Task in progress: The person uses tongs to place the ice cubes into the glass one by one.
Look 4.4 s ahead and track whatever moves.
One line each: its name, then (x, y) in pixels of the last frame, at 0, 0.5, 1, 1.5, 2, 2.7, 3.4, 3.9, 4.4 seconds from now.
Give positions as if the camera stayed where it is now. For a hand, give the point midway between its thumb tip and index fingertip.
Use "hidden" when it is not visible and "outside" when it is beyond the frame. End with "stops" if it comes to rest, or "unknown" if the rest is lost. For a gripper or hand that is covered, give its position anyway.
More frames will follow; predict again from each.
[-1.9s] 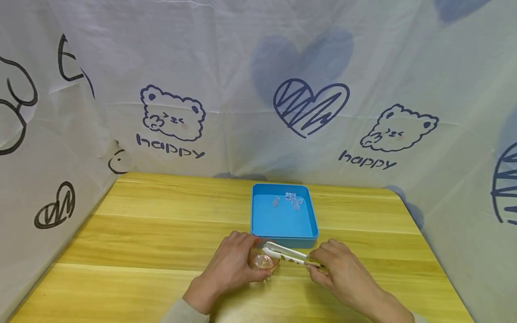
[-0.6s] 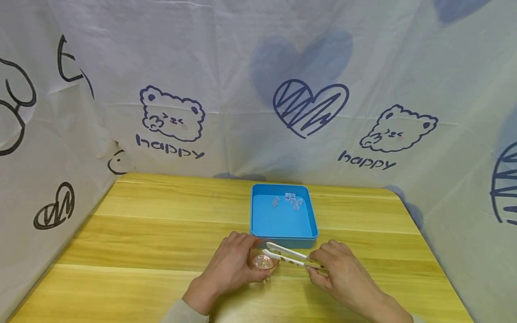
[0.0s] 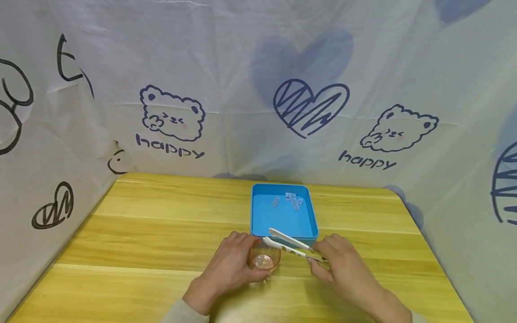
white-tipped tongs: (296, 247) (298, 204) (292, 207) (289, 210) (288, 211) (290, 213) (296, 219) (299, 228) (297, 248)
clear ice cube: (275, 204) (275, 204) (275, 204) (275, 204) (275, 203) (276, 205) (277, 208) (278, 217) (270, 237)
right hand: (306, 251) (305, 213) (298, 213) (295, 216) (294, 217) (297, 220) (303, 227) (308, 236) (307, 255)

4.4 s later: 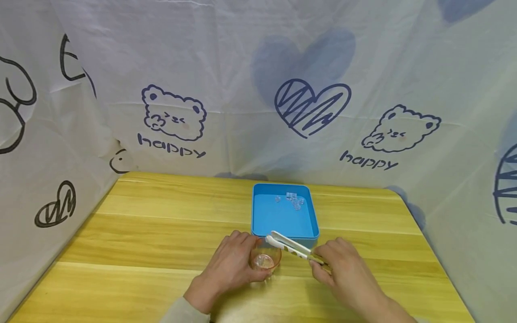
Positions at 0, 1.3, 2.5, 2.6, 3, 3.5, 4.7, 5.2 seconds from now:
white-tipped tongs: (298, 249) (296, 258) (308, 220) (308, 217) (306, 212) (309, 215) (304, 214) (302, 221)
clear ice cube: (271, 237) (267, 261) hidden hidden hidden hidden hidden hidden
clear ice cube: (297, 206) (297, 206) (297, 206) (297, 206) (297, 206) (297, 206) (294, 208) (288, 213)
right hand: (308, 256) (306, 263) (316, 227) (316, 224) (314, 218) (317, 224) (311, 220) (310, 227)

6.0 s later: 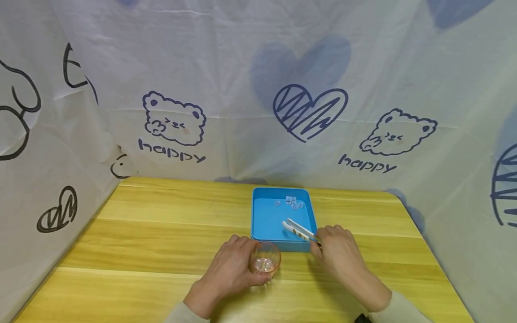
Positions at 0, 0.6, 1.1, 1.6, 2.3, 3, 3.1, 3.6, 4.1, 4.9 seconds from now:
white-tipped tongs: (303, 231) (302, 234) (299, 251) (294, 258) (293, 260) (294, 259) (294, 259) (298, 248) (307, 227) (307, 221)
clear ice cube: (286, 223) (283, 223) (273, 239) (268, 247) (266, 263) hidden hidden hidden hidden hidden
right hand: (314, 241) (313, 244) (306, 258) (302, 264) (303, 265) (303, 265) (303, 265) (306, 254) (316, 235) (315, 227)

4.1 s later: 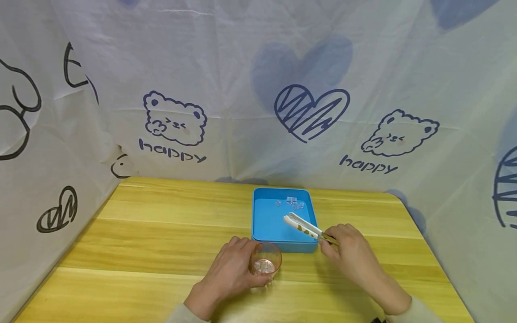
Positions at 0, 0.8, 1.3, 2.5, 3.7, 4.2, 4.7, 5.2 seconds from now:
white-tipped tongs: (308, 228) (308, 222) (306, 221) (291, 208) (299, 230) (300, 240) (297, 249) (292, 260)
clear ice cube: (278, 204) (278, 204) (278, 204) (277, 202) (279, 219) (277, 227) (272, 238) (266, 248)
right hand: (317, 236) (316, 228) (315, 227) (298, 214) (309, 237) (310, 247) (307, 258) (302, 265)

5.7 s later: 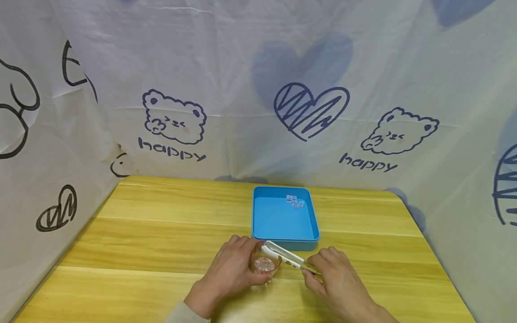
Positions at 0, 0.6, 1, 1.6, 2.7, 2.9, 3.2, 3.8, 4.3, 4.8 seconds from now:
white-tipped tongs: (292, 258) (291, 258) (291, 257) (299, 233) (307, 213) (305, 211) (303, 210) (301, 209) (299, 210) (293, 208)
clear ice cube: (265, 247) (264, 262) hidden hidden hidden hidden hidden hidden hidden hidden
clear ice cube: (294, 204) (294, 204) (294, 204) (294, 204) hidden hidden hidden (289, 203) (286, 204) (279, 203)
clear ice cube: (289, 198) (289, 198) (289, 198) (289, 198) (289, 198) (289, 198) (289, 198) (285, 197) (280, 198) (278, 198)
right hand: (301, 264) (301, 264) (302, 262) (310, 241) (314, 223) (311, 220) (309, 217) (306, 214) (305, 216) (299, 215)

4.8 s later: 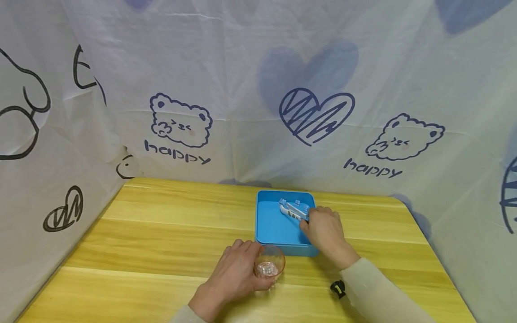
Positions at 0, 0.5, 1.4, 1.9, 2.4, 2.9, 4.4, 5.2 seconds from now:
white-tipped tongs: (296, 213) (297, 222) (302, 235) (301, 251) (297, 265) (302, 272) (307, 227) (310, 211)
clear ice cube: (283, 207) (281, 214) (280, 224) (273, 237) (266, 251) (265, 262) stops
right hand: (303, 219) (304, 228) (312, 243) (310, 258) (307, 272) (309, 276) (316, 235) (317, 221)

